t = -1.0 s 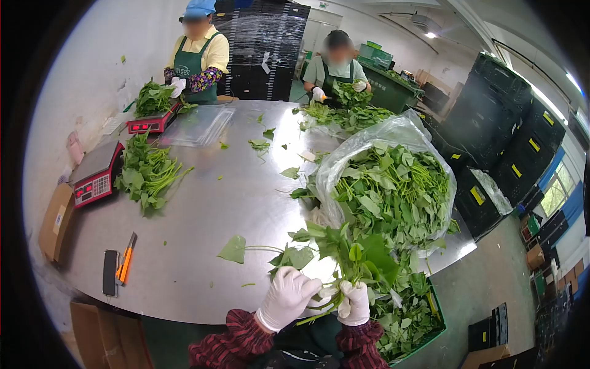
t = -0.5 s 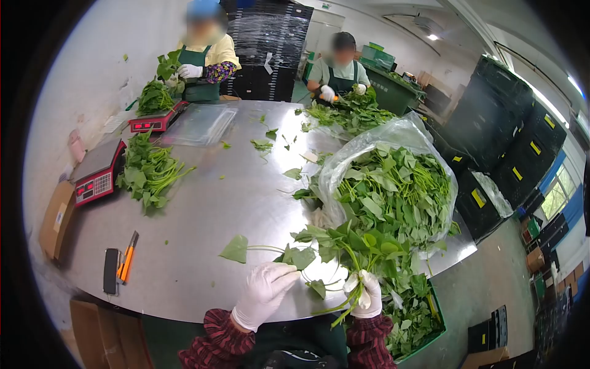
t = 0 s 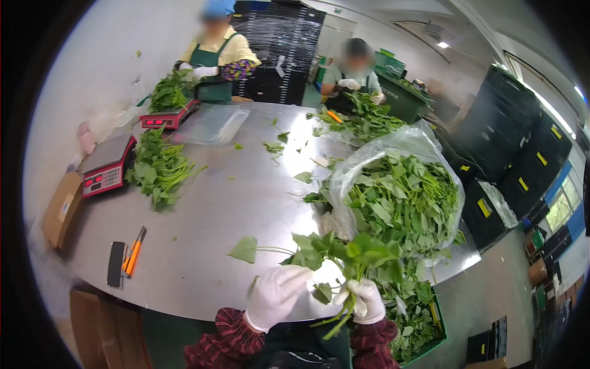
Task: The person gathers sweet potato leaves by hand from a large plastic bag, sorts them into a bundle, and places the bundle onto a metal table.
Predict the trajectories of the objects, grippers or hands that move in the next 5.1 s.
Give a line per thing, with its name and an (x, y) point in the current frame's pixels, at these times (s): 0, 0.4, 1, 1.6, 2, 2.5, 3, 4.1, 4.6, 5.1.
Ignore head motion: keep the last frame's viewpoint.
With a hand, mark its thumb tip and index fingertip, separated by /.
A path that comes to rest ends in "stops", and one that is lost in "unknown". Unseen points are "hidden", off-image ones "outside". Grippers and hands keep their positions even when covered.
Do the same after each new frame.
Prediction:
bundle of sweet potato leaves: (358, 261) (287, 268) (154, 196) (161, 160) (162, 157) (159, 155) (160, 155) (155, 157) stops
left hand: (306, 287)/(310, 274) (300, 311)/(309, 287) (181, 207)/(177, 198) (165, 151)/(166, 149) (163, 163)/(163, 163) (161, 161)/(162, 161) (161, 162)/(162, 160) (290, 275)/(297, 251) unknown
right hand: (352, 281)/(343, 290) (309, 305)/(313, 303) (276, 285)/(278, 269) (256, 300)/(260, 285) (263, 305)/(261, 287) (266, 311)/(262, 298) (267, 311)/(263, 299) (309, 285)/(328, 268) unknown

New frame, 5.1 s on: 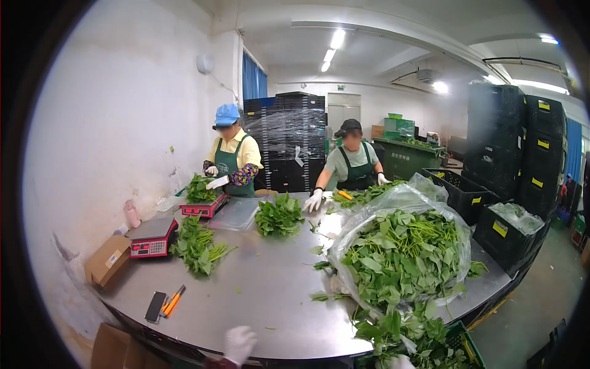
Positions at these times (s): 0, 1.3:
left hand: (254, 340)/(253, 337) (225, 336)/(227, 329)
right hand: (394, 359)/(397, 357) (380, 357)/(382, 364)

